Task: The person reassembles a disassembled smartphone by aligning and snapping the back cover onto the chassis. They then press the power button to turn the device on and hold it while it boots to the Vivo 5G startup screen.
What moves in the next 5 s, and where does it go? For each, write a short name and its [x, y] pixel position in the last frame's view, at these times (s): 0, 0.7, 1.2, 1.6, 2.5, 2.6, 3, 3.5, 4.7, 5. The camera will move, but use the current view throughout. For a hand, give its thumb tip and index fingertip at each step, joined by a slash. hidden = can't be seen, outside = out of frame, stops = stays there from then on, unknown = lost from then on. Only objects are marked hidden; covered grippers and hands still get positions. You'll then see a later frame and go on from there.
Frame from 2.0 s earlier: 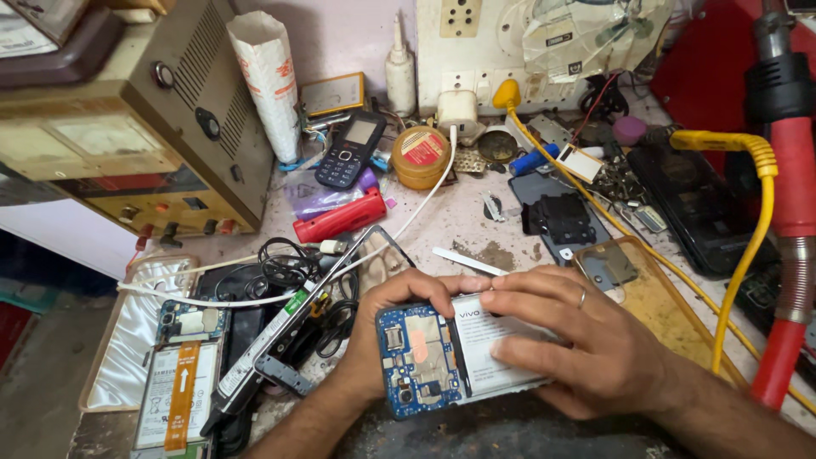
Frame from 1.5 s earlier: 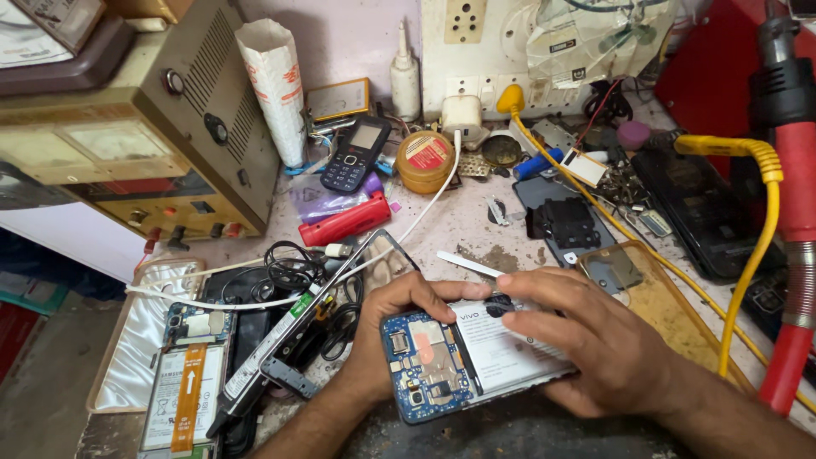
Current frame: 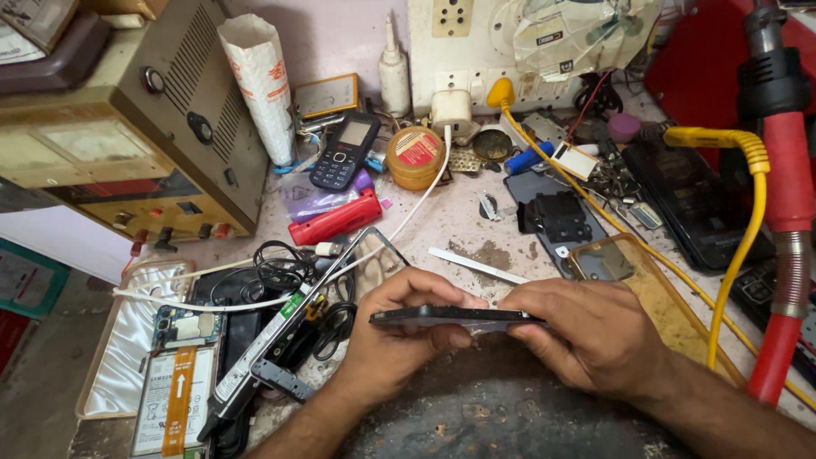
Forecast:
black Vivo smartphone with exposed back: [459, 317] [486, 264] stops
left hand: [465, 339]/[455, 302] [459, 314]/[458, 265] [441, 290]/[433, 231] [440, 301]/[434, 234] stops
right hand: [511, 330]/[516, 301] [525, 276]/[497, 262] [499, 322]/[488, 252] stops

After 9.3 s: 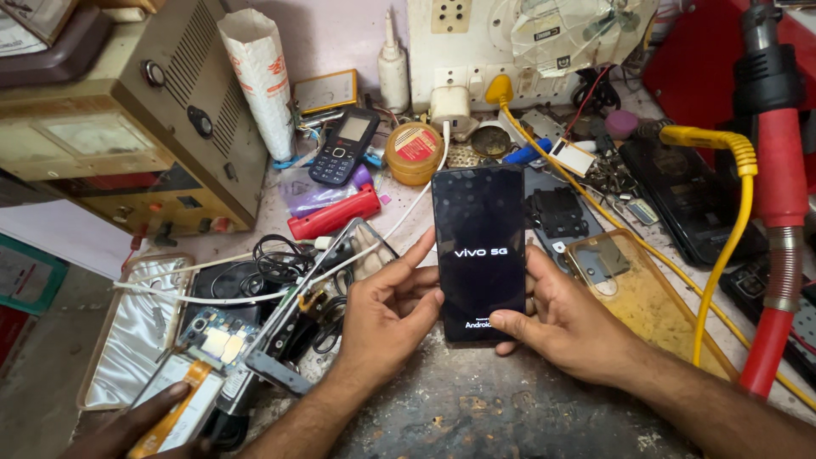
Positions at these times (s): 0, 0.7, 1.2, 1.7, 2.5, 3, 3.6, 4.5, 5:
black Vivo smartphone with exposed back: [481, 255] [479, 254] [481, 251] [485, 242] [497, 233] [489, 238] stops
left hand: [438, 295]/[431, 229] [439, 295]/[432, 229] [442, 293]/[435, 228] [452, 314]/[432, 219] [464, 324]/[462, 249] [453, 293]/[460, 260] [454, 297]/[459, 256] [452, 298]/[460, 257] [455, 305]/[462, 253]
right hand: [494, 317]/[480, 248] [496, 319]/[481, 250] [496, 316]/[486, 255] [501, 304]/[494, 237] [507, 294]/[500, 233] [507, 289]/[495, 243] [515, 295]/[494, 242] [516, 300]/[491, 245] [528, 300]/[496, 241]

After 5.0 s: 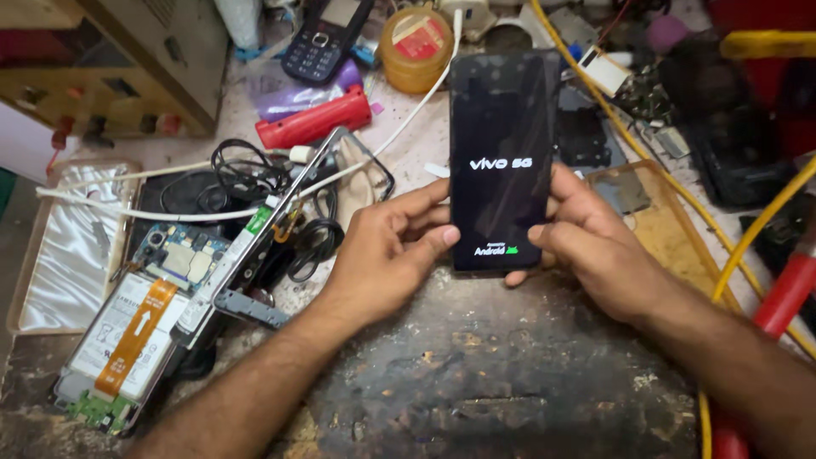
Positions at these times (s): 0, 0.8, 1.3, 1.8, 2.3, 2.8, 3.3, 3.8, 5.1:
right hand: [536, 235]/[506, 167] [539, 232]/[502, 172] [537, 234]/[507, 174] [531, 233]/[507, 170] [527, 235]/[506, 173] [525, 234]/[506, 171] [525, 231]/[502, 172] [524, 234]/[501, 169] [519, 236]/[504, 168]

